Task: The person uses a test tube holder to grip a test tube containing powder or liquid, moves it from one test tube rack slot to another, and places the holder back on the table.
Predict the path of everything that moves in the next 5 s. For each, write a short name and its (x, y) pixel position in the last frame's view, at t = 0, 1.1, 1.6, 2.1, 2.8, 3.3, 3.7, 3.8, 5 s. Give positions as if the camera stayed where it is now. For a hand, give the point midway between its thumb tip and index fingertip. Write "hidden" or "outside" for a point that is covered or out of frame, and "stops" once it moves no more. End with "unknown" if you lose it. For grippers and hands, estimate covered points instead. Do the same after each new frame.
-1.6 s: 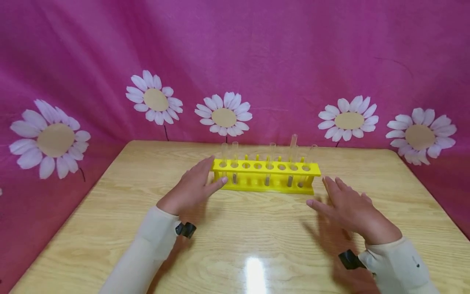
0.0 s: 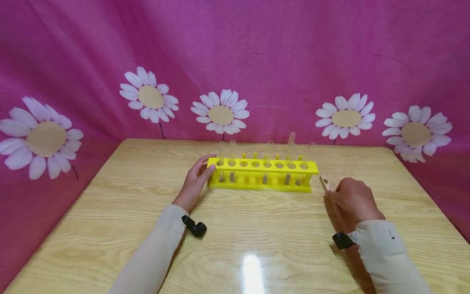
wooden test tube holder: (330, 194) (330, 191) (340, 173) (349, 145) (301, 140) (287, 148) (284, 149) (283, 149) (280, 162)
right hand: (330, 197) (331, 198) (339, 182) (350, 151) (307, 150) (294, 158) (291, 161) (290, 161) (289, 171)

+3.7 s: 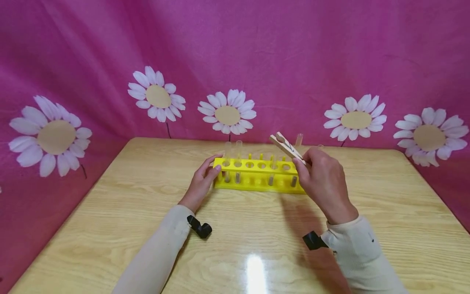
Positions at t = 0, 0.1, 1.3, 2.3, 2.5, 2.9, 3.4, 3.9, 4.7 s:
wooden test tube holder: (292, 150) (290, 151) (287, 164) (287, 167) (287, 166) (292, 162) (296, 155) (307, 149) (306, 154)
glass test tube with dark powder: (274, 164) (274, 164) (274, 164) (276, 164) (276, 163) (279, 158) (283, 150) (293, 144) (294, 149)
right hand: (298, 163) (298, 163) (296, 173) (297, 175) (297, 174) (300, 171) (304, 167) (314, 162) (313, 166)

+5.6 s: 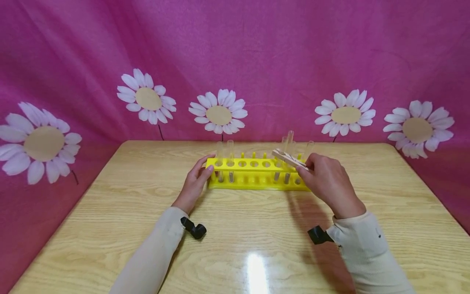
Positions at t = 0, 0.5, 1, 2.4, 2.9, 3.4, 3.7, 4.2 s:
wooden test tube holder: (293, 161) (292, 164) (290, 164) (297, 147) (301, 144) (331, 136) (343, 144) (336, 165)
right hand: (301, 169) (300, 173) (298, 173) (304, 159) (307, 155) (334, 142) (346, 149) (336, 172)

